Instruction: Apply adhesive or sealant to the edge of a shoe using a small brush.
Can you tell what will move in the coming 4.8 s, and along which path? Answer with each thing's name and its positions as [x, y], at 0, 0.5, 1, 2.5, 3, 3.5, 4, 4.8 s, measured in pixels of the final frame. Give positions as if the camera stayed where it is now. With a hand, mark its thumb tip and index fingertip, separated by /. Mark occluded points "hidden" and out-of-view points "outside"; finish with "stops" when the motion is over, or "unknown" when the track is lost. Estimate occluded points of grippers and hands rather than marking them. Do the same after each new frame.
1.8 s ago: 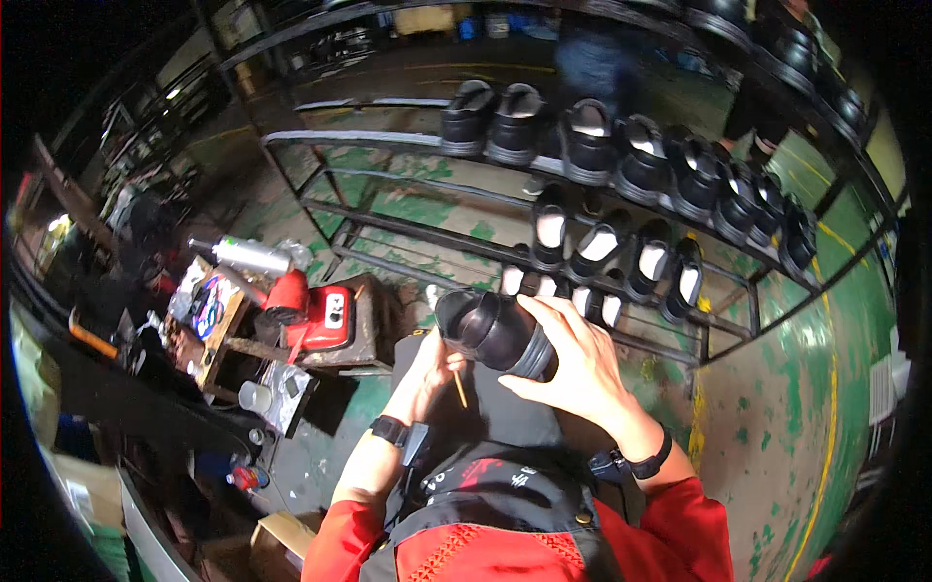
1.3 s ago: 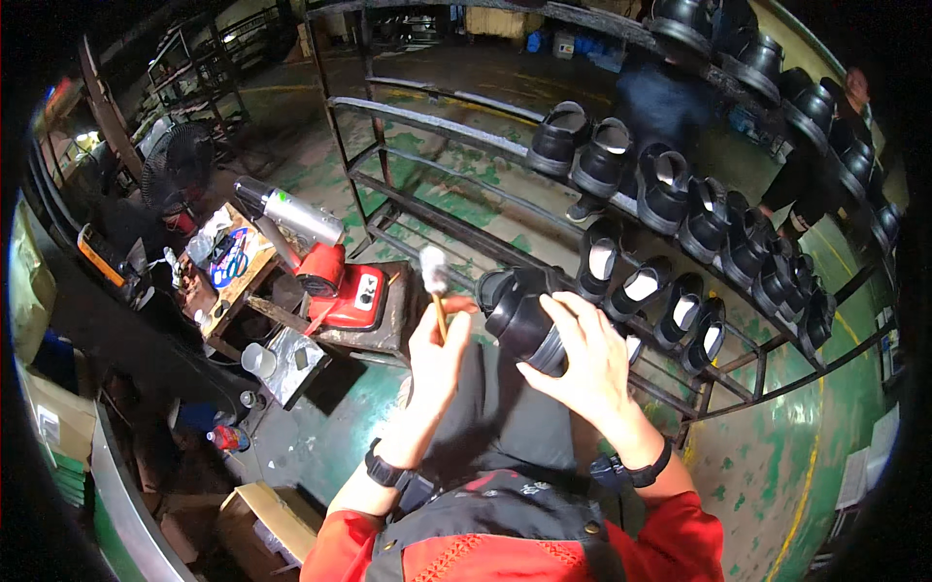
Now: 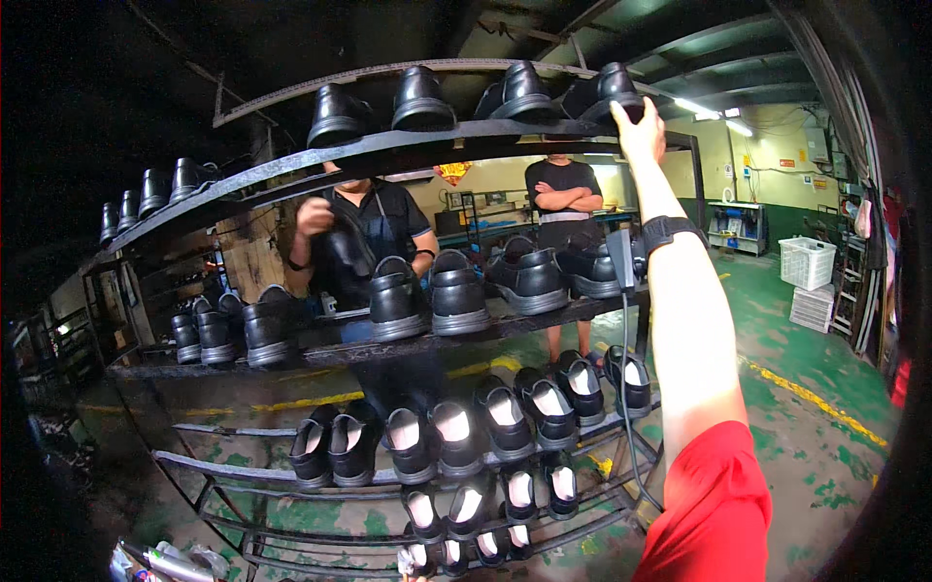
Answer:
small wooden-handled brush with white tip: [406, 567] [405, 581] outside outside outside outside outside outside
black leather slip-on shoe: [604, 96] [624, 101] hidden hidden hidden hidden hidden hidden
black leather slip-on shoe: [520, 96] [528, 88] [455, 478] [262, 575] [264, 579] outside outside outside
left hand: [420, 579]/outside outside outside outside outside outside outside outside
right hand: [610, 105]/[649, 97] [515, 107]/[566, 79] [543, 517]/[553, 472] [269, 547]/[264, 531] [256, 561]/[242, 537] [270, 573]/[246, 547] [295, 557]/[268, 534] [274, 557]/[264, 537]

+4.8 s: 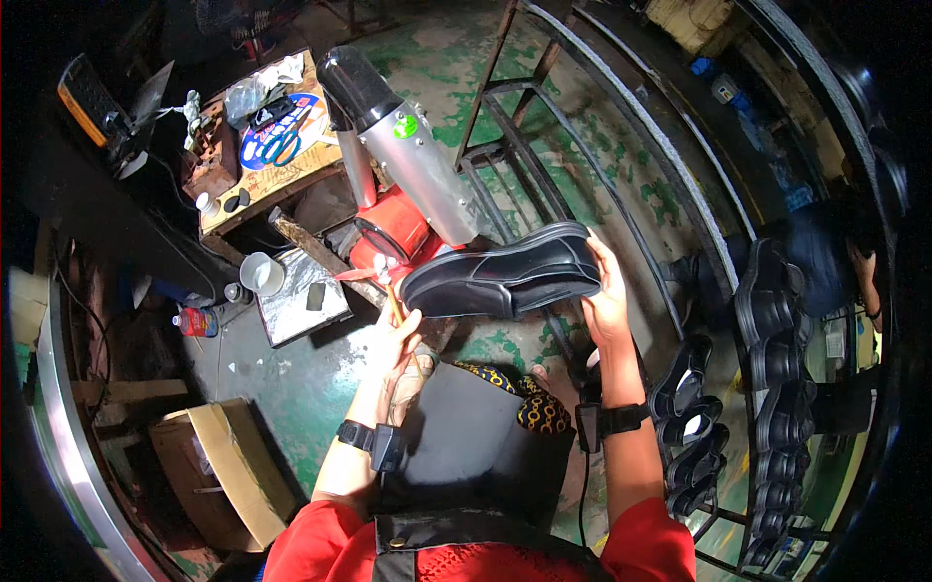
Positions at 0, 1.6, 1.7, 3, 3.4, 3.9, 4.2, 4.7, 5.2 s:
small wooden-handled brush with white tip: [393, 303] [499, 461] [496, 468] [470, 469] [473, 465] [468, 465] [475, 463] [467, 469] [493, 447]
black leather slip-on shoe: [502, 276] [520, 475] [520, 475] [518, 480] [509, 474] stops
left hand: [417, 314]/[407, 289] [497, 466]/[501, 456] [492, 474]/[496, 464] [470, 473]/[473, 461] [477, 470]/[479, 458] [470, 471]/[472, 459] [475, 468]/[477, 458] [468, 472]/[471, 460] [504, 450]/[506, 437]
right hand: [578, 281]/[588, 239] [542, 477]/[540, 460] [542, 478]/[540, 461] [535, 481]/[530, 467] [527, 474]/[530, 467] [525, 473]/[530, 471] [526, 473]/[525, 468] [530, 477]/[522, 459] [522, 475]/[546, 421]

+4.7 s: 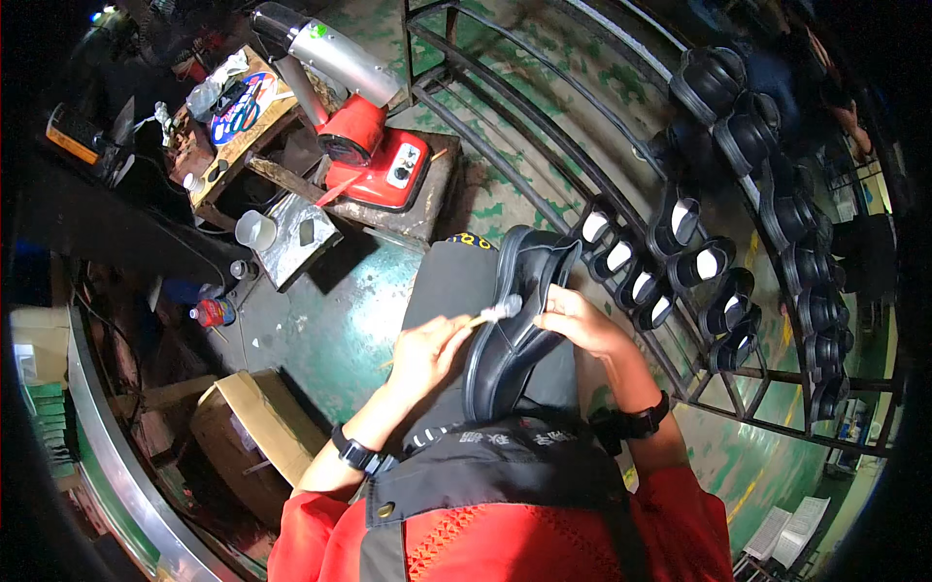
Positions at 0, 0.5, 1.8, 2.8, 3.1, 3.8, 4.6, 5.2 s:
small wooden-handled brush with white tip: [466, 326] [481, 289] [472, 312] [493, 275] [479, 311] [476, 321] [463, 269] [442, 275]
black leather slip-on shoe: [515, 323] [509, 323] [514, 322] [512, 328] [516, 325] [517, 324] [534, 325] [543, 273]
left hand: [468, 329]/[468, 316] [493, 289]/[492, 275] [484, 310]/[481, 297] [514, 278]/[509, 264] [500, 308]/[498, 293] [502, 315]/[498, 302] [462, 281]/[461, 271] [437, 291]/[446, 283]
right hand: [536, 323]/[522, 306] [526, 321]/[536, 264] [537, 320]/[529, 279] [534, 321]/[525, 282] [540, 321]/[543, 265] [539, 324]/[537, 265] [545, 352]/[542, 342] [616, 295]/[577, 282]

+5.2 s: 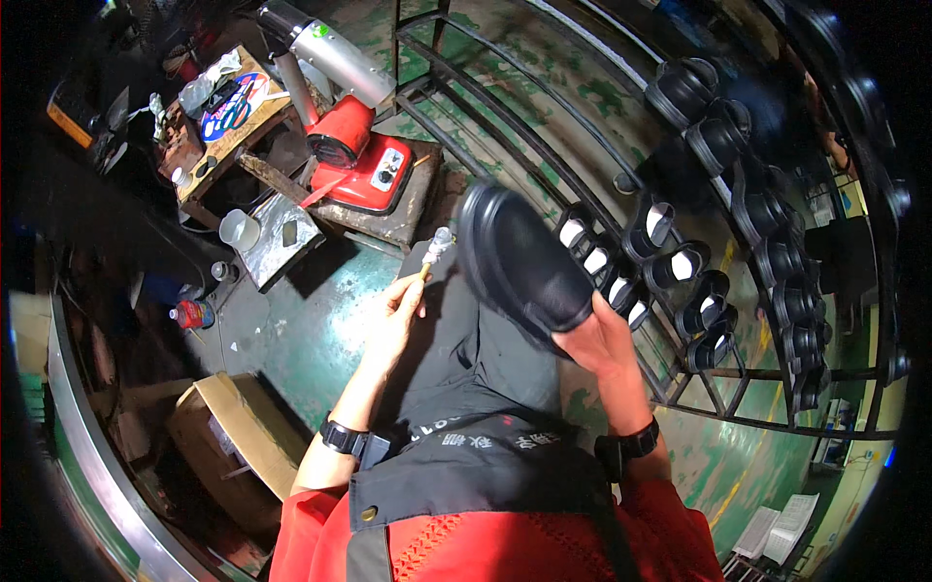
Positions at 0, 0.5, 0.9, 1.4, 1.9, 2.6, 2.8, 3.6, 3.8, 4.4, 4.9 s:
small wooden-handled brush with white tip: [425, 271] [448, 290] [464, 294] [454, 278] [466, 260] [473, 261] [470, 261] [473, 282] [463, 282] [461, 256] [475, 241]
black leather slip-on shoe: [524, 268] [547, 287] [551, 280] [560, 260] [541, 205] [528, 226] [529, 234] [541, 310] [536, 313] [527, 291] [537, 259]
left hand: [421, 286]/[429, 279] [443, 300]/[450, 296] [459, 307]/[466, 302] [464, 291]/[474, 291] [475, 256]/[489, 245] [487, 245]/[499, 252] [482, 249]/[488, 263] [495, 282]/[495, 292] [485, 288]/[490, 293] [482, 262]/[490, 271] [496, 223]/[494, 246]
right hand: [595, 287]/[557, 276] [594, 274]/[571, 261] [593, 282]/[573, 266] [609, 266]/[585, 246] [573, 274]/[543, 252] [549, 303]/[541, 262] [544, 327]/[532, 291] [585, 220]/[603, 209] [590, 227]/[589, 212] [593, 244]/[591, 197] [560, 347]/[575, 282]

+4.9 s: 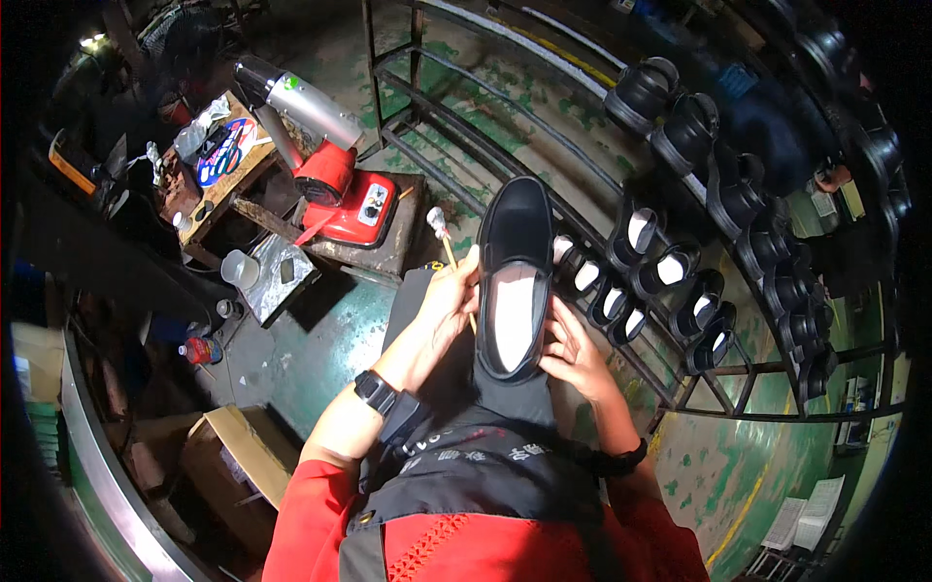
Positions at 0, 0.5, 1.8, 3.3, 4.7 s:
small wooden-handled brush with white tip: [454, 268] [472, 279] [575, 239] [572, 271] [431, 249]
black leather slip-on shoe: [514, 279] [531, 310] [877, 209] hidden hidden
left hand: [473, 249]/[472, 271] [499, 272]/[499, 291] [606, 242]/[617, 259] [585, 300]/[590, 307] [425, 217]/[454, 220]
right hand: [541, 362]/[553, 299] [582, 253]/[598, 224] [790, 309]/[824, 301] unknown

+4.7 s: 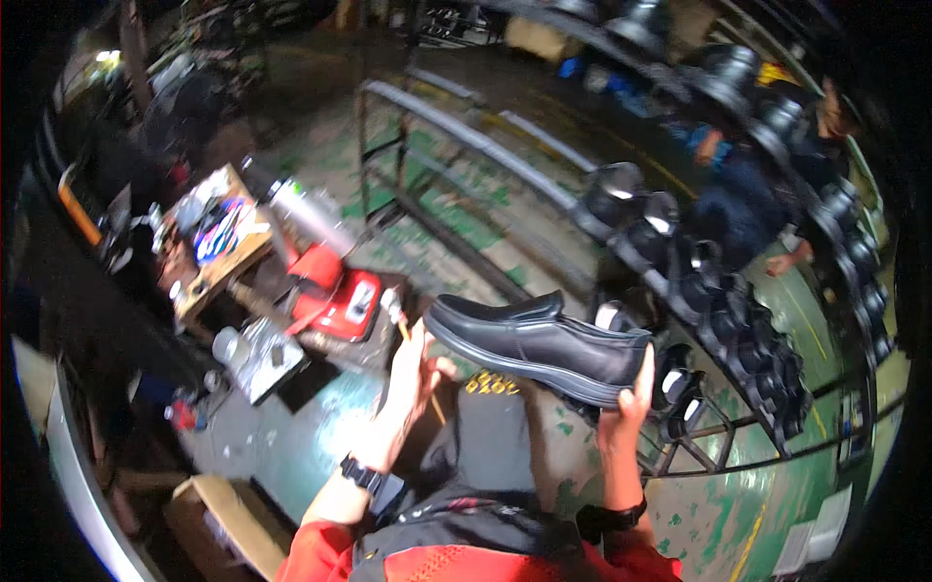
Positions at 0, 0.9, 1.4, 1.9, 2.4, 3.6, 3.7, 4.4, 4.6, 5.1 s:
small wooden-handled brush with white tip: [415, 355] [362, 340] [376, 343] [373, 353] [383, 347] [366, 356] [366, 355] [339, 359] [338, 358] [336, 342]
black leather slip-on shoe: [539, 346] [393, 267] [397, 260] [392, 270] [386, 257] [388, 272] [388, 271] [372, 276] [378, 282] [387, 272]
left hand: [410, 328]/[435, 328] [337, 309]/[356, 305] [352, 315]/[371, 306] [366, 337]/[373, 330] [376, 332]/[383, 325] [362, 334]/[361, 320] [361, 332]/[358, 319] [346, 341]/[331, 324] [345, 341]/[332, 322] [346, 325]/[334, 307]
right hand: [624, 393]/[642, 341] [465, 265]/[465, 239] [452, 241]/[458, 212] [443, 260]/[435, 226] [422, 236]/[399, 204] [468, 256]/[437, 231] [471, 256]/[439, 231] [454, 281]/[443, 242] [455, 284]/[456, 243] [470, 278]/[462, 235]

